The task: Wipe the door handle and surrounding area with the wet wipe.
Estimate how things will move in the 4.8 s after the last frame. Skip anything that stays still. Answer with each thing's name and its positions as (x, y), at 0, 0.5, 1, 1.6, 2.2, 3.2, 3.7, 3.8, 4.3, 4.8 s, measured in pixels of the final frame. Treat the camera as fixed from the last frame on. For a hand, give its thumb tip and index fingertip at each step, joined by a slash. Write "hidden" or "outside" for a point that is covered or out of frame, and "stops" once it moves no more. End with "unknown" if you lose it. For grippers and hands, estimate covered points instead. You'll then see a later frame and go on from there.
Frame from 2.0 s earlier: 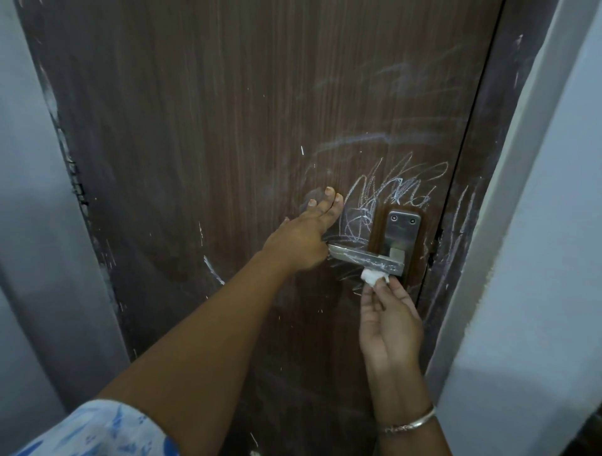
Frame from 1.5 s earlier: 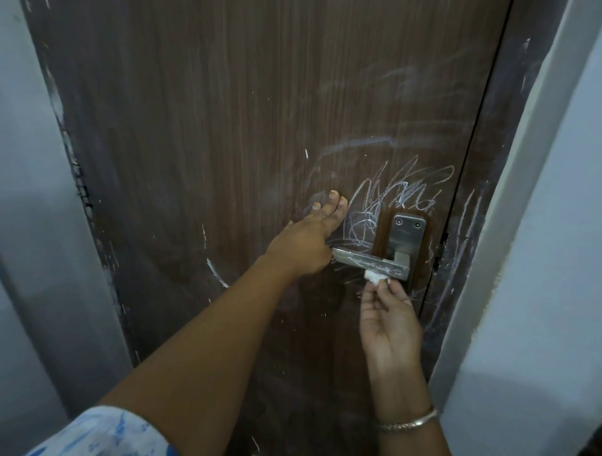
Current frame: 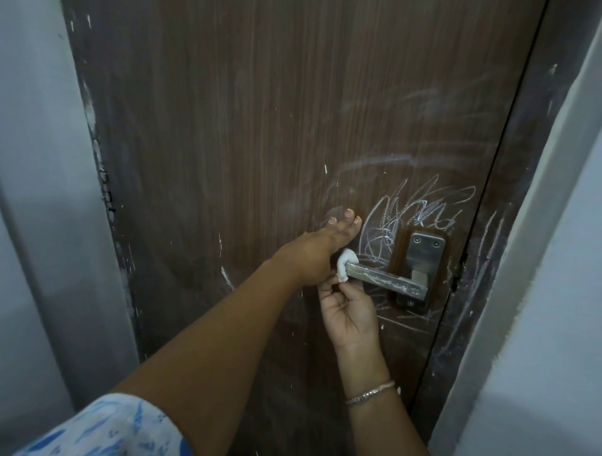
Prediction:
white wet wipe: (345, 262) (339, 313) hidden hidden hidden (356, 291) (346, 276) (346, 265) (349, 261) (352, 270)
left hand: (329, 274)/(356, 219) (308, 262)/(356, 216) (310, 263)/(356, 215) (318, 261)/(356, 217) stops
right hand: (332, 276)/(341, 260) (341, 321)/(344, 301) (439, 291)/(420, 276) (372, 295)/(362, 285) (392, 262)/(380, 248) (359, 298)/(360, 281) (352, 280)/(350, 281) (353, 273)/(350, 272) (356, 270)/(355, 266) (359, 278)/(357, 271)

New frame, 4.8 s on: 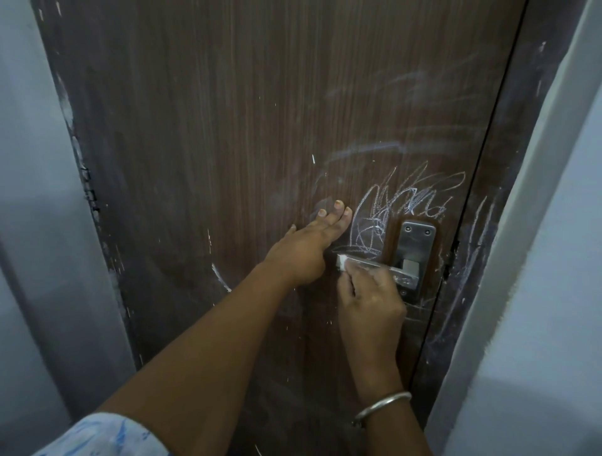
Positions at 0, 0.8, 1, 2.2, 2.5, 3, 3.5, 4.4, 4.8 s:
white wet wipe: (342, 261) (357, 266) (353, 267) (386, 275) (395, 275) (428, 280) (417, 263) hidden hidden
left hand: (308, 257)/(347, 207) (305, 259)/(348, 207) (306, 259)/(348, 207) (310, 259)/(348, 206) (310, 259)/(349, 206) (312, 261)/(349, 206) (325, 262)/(350, 207) (332, 268)/(332, 259) (330, 272)/(334, 260)
right hand: (350, 269)/(348, 262) (364, 275)/(362, 267) (360, 275)/(359, 267) (392, 286)/(394, 280) (397, 287)/(401, 277) (427, 285)/(432, 272) (429, 271)/(423, 257) (381, 251)/(376, 253) (355, 239)/(355, 245)

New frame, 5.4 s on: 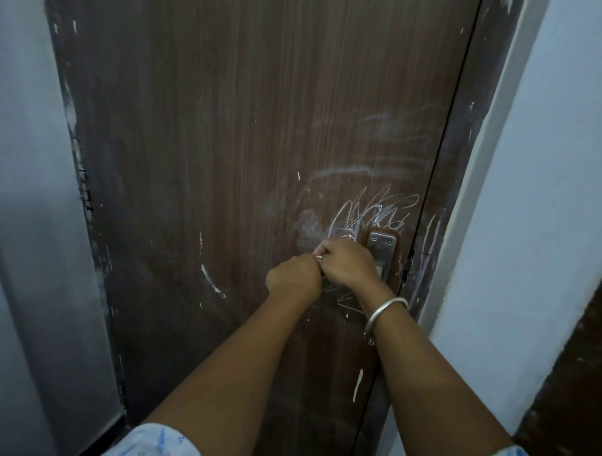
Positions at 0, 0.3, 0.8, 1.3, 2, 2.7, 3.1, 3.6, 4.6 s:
white wet wipe: (319, 257) (322, 247) (328, 230) (314, 186) (334, 189) (376, 190) (424, 187) (408, 191) (379, 200)
left hand: (308, 271)/(307, 262) (311, 270)/(303, 262) (311, 248)/(320, 218) (300, 228)/(299, 178) (303, 233)/(309, 178) (326, 235)/(335, 188) (326, 235)/(334, 186) (325, 240)/(335, 187) (323, 241)/(336, 189)
right hand: (323, 255)/(313, 259) (320, 256)/(327, 256) (339, 234)/(334, 226) (304, 225)/(306, 187) (306, 242)/(318, 186) (335, 234)/(364, 186) (360, 221)/(409, 178) (369, 225)/(435, 204) (325, 235)/(363, 194)

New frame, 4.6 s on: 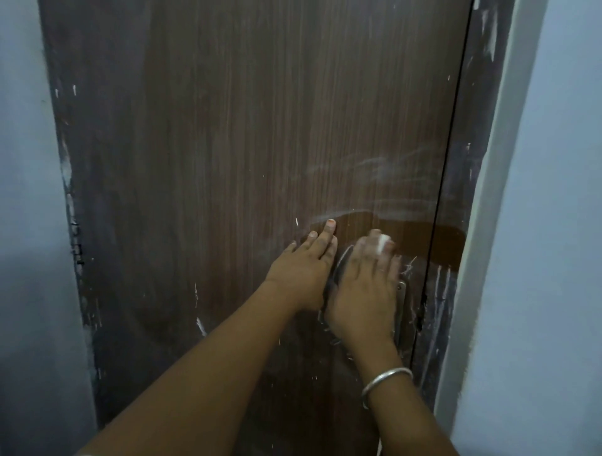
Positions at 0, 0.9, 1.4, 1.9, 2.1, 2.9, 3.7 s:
white wet wipe: (383, 244) (327, 247) (383, 257) (424, 263) (454, 270) (443, 276) (395, 262)
left hand: (327, 290)/(337, 233) (310, 263)/(316, 218) (312, 279)/(317, 219) (314, 280)/(316, 221) (312, 277)/(316, 220) (291, 274)/(315, 218) (292, 272)/(315, 219)
right hand: (328, 283)/(366, 238) (283, 306)/(309, 252) (315, 294)/(368, 256) (343, 286)/(406, 255) (376, 286)/(436, 257) (372, 292)/(434, 270) (333, 297)/(390, 272)

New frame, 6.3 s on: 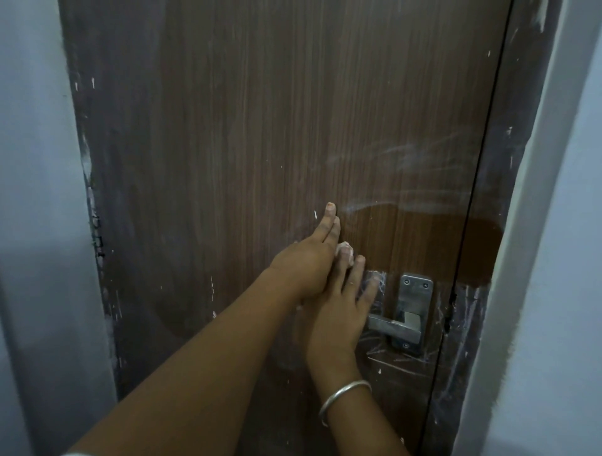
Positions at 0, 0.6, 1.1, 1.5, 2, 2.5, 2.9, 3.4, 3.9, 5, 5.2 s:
white wet wipe: (345, 251) (351, 258) (387, 265) (365, 266) (348, 264) (353, 266) (358, 268) (389, 275) (354, 277) (338, 280) (332, 280)
left hand: (334, 261)/(338, 213) (335, 266)/(336, 224) (315, 279)/(333, 233) (310, 280)/(335, 235) (316, 276)/(335, 236) (312, 272)/(335, 235) (310, 275)/(334, 235) (308, 276)/(335, 234) (306, 275)/(335, 235) (313, 278)/(333, 237) (315, 277)/(333, 237)
right hand: (309, 292)/(337, 245) (305, 317)/(334, 268) (325, 317)/(383, 280) (310, 317)/(365, 280) (307, 298)/(357, 269) (290, 322)/(310, 276) (316, 309)/(356, 274) (333, 306)/(387, 283) (308, 324)/(355, 288) (296, 326)/(335, 288) (294, 336)/(328, 287)

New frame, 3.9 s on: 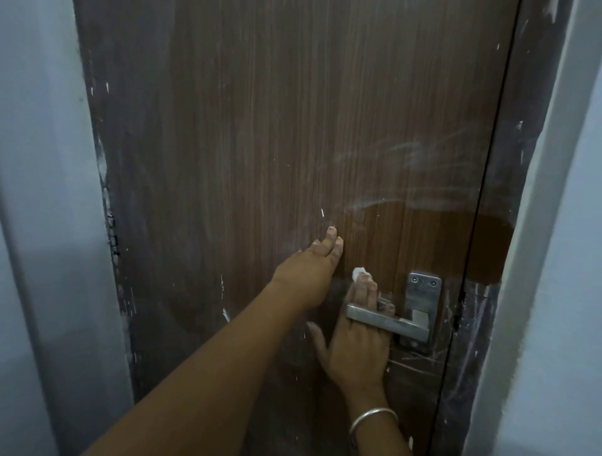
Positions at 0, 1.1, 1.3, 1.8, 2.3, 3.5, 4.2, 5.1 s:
white wet wipe: (360, 275) (345, 278) (338, 277) (390, 291) (373, 283) (332, 289) (383, 293) (381, 304)
left hand: (312, 273)/(341, 233) (319, 275)/(339, 235) (321, 275)/(339, 235) (314, 279)/(338, 234) (316, 278)/(339, 235) (326, 279)/(339, 236) (316, 279)/(340, 235) (314, 279)/(339, 237)
right hand: (315, 321)/(361, 286) (302, 323)/(342, 286) (301, 332)/(334, 285) (342, 332)/(387, 304) (330, 329)/(372, 289) (290, 356)/(323, 297) (336, 337)/(379, 308) (342, 354)/(373, 326)

